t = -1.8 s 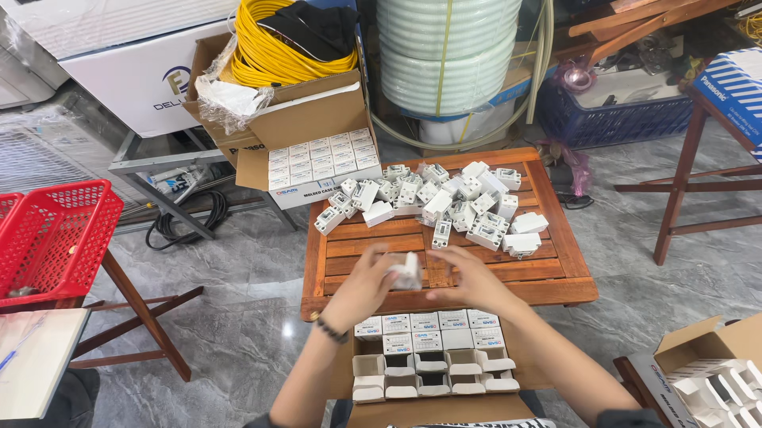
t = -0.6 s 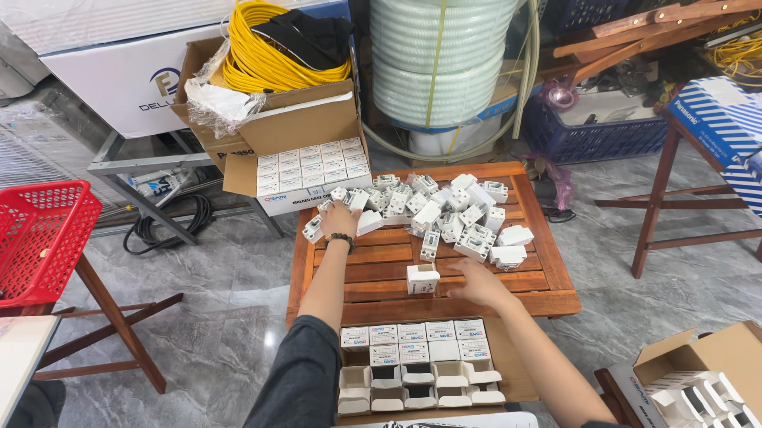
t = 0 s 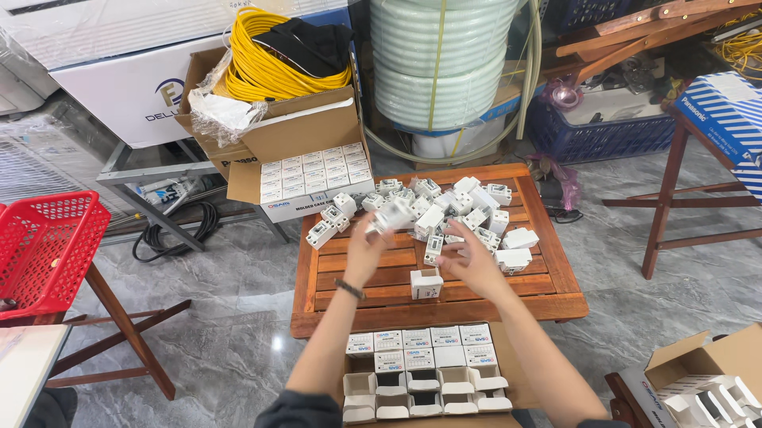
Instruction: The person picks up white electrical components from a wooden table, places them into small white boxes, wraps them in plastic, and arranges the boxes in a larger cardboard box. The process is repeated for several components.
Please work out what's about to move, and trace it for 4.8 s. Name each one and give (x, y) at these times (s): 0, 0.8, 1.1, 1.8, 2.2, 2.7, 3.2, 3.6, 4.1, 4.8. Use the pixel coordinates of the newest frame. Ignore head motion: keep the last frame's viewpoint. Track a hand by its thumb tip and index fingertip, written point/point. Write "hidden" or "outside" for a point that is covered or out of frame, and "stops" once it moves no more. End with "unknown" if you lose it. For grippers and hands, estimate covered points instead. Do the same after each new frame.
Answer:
white circuit breaker: (392, 218) (416, 266) (419, 268) (423, 266) (423, 268) (425, 269) (420, 266) (406, 271) (424, 270) (436, 273)
left hand: (393, 230)/(377, 216) (429, 263)/(413, 253) (415, 261)/(418, 256) (427, 290)/(418, 244) (422, 282)/(419, 244) (425, 282)/(427, 253) (421, 281)/(421, 252) (424, 268)/(409, 260) (403, 267)/(423, 253) (440, 291)/(436, 253)
right hand: (437, 263)/(449, 225) (419, 278)/(424, 252) (421, 279)/(425, 253) (412, 264)/(424, 253) (419, 265)/(429, 256) (429, 264)/(431, 256) (441, 267)/(428, 251) (429, 294)/(411, 255) (411, 275)/(426, 258) (438, 266)/(439, 262)

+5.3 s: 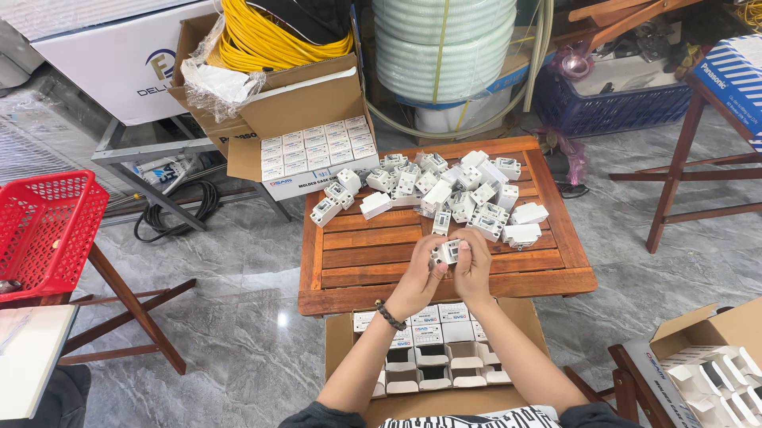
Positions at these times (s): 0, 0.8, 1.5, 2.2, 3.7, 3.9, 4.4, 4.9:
white circuit breaker: (448, 252) (435, 247) (433, 253) (427, 257) (426, 253) (420, 254) (421, 256) (426, 257)
left hand: (443, 262)/(446, 239) (433, 262)/(417, 231) (433, 264)/(416, 237) (431, 268)/(420, 226) (428, 267)/(414, 243) (428, 266)/(413, 242) (429, 267)/(421, 243) (432, 269)/(423, 236)
right hand: (466, 239)/(449, 237) (443, 250)/(449, 230) (428, 265)/(442, 233) (426, 265)/(440, 240) (443, 254)/(437, 236) (439, 257)/(435, 239) (434, 262)/(428, 247) (438, 257)/(435, 248)

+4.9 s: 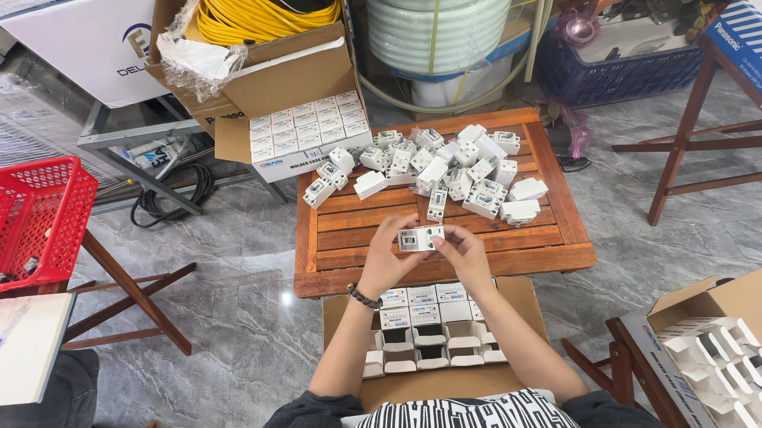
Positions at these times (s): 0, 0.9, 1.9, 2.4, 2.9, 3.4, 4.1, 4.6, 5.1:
white circuit breaker: (421, 239) (420, 216) (418, 226) (421, 229) (424, 230) (425, 233) (421, 232) hidden hidden
left hand: (428, 251)/(418, 217) (423, 227)/(409, 208) (424, 238)/(415, 210) (424, 239)/(427, 215) (422, 240)/(424, 218) (421, 240)/(421, 234) (404, 226)/(409, 220) (405, 238)/(415, 229) (416, 231)/(416, 221)
right hand: (434, 238)/(432, 229) (434, 233)/(429, 229) (429, 257)/(443, 231) (428, 257)/(444, 232) (427, 257)/(440, 232) (428, 256)/(436, 225) (442, 227)/(441, 220) (444, 237)/(434, 228) (433, 230)/(433, 218)

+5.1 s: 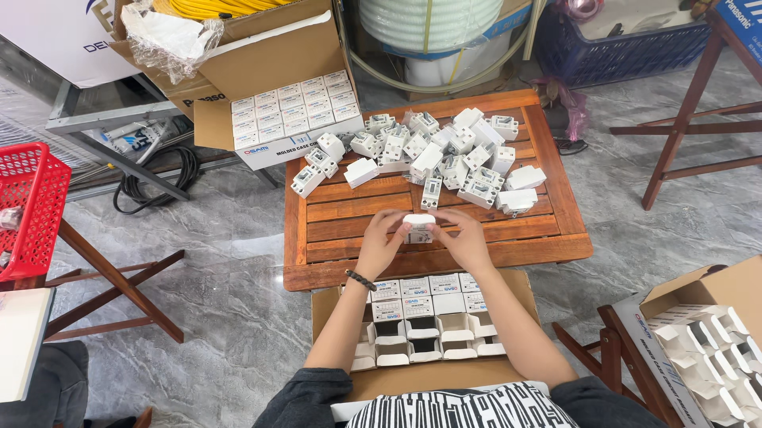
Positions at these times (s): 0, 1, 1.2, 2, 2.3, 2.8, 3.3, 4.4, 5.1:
small clear plastic bag of screws: hidden hidden hidden hidden hidden hidden hidden (393, 188) (417, 209)
left hand: (410, 224)/(410, 213) (409, 212)/(413, 210) (410, 213)/(414, 211) (412, 211)/(415, 212) (411, 208)/(415, 211) (416, 231)/(415, 223) (408, 192)/(410, 198) (386, 187)/(385, 191) (427, 225)/(412, 195)
right hand: (428, 223)/(428, 210) (429, 213)/(429, 209) (427, 213)/(427, 209) (422, 211)/(426, 211) (424, 211)/(425, 211) (430, 220)/(426, 215) (420, 241)/(428, 219) (422, 242)/(437, 226) (424, 219)/(432, 225)

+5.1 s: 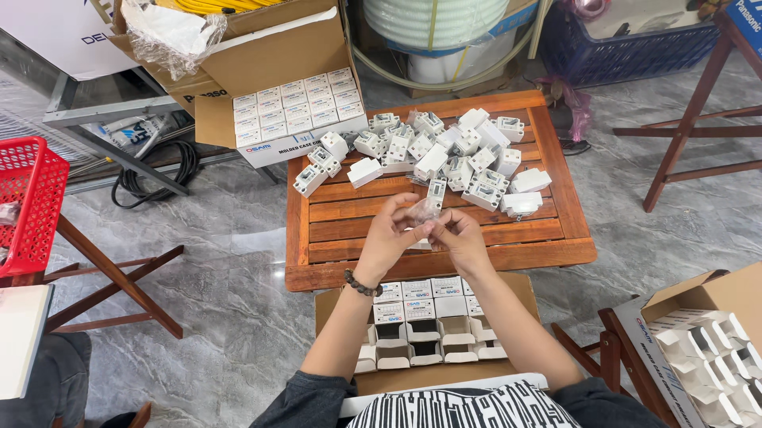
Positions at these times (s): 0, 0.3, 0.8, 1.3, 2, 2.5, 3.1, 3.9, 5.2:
small clear plastic bag of screws: (420, 213) (421, 222) (416, 221) (420, 239) (432, 240) (428, 226) (440, 238) (431, 246) (427, 246)
left hand: (431, 229)/(416, 198) (421, 224)/(422, 217) (409, 221)/(407, 208) (426, 233)/(427, 223) (423, 229)/(424, 221) (417, 223)/(417, 219) (433, 232)/(438, 222) (422, 235)/(431, 224) (423, 238)/(426, 230)
right hand: (428, 222)/(435, 228) (419, 237)/(427, 210) (427, 234)/(426, 229) (426, 237)/(445, 194) (429, 231)/(431, 216) (433, 231)/(436, 241) (446, 228)/(444, 243) (430, 233)/(423, 237) (431, 240)/(431, 228)

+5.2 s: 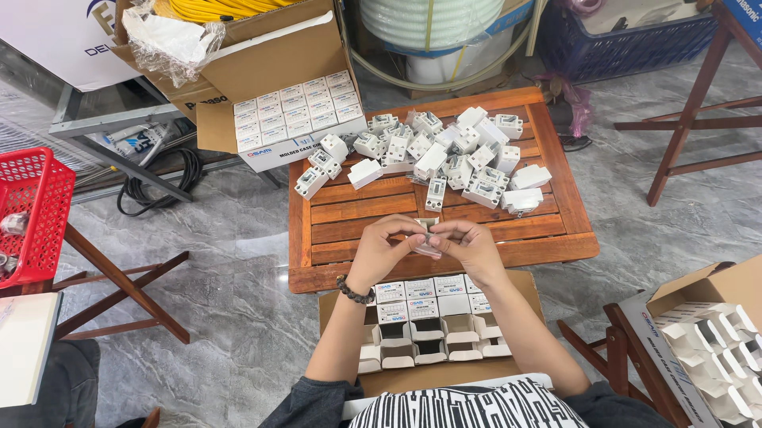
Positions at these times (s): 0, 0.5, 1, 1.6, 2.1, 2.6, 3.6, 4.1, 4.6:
small clear plastic bag of screws: (426, 244) (426, 233) (423, 222) (436, 228) (426, 227) hidden hidden hidden hidden
left hand: (422, 236)/(425, 227) (421, 235)/(421, 221) (412, 221)/(413, 216) (424, 232)/(431, 231) (406, 220)/(412, 209) (409, 252)/(415, 225) (411, 215)/(410, 216) stops
right hand: (431, 237)/(431, 225) (431, 237)/(436, 230) (436, 224)/(433, 218) (432, 240)/(437, 221) (443, 225)/(443, 215) (443, 238)/(431, 221) (430, 217)/(426, 212) stops

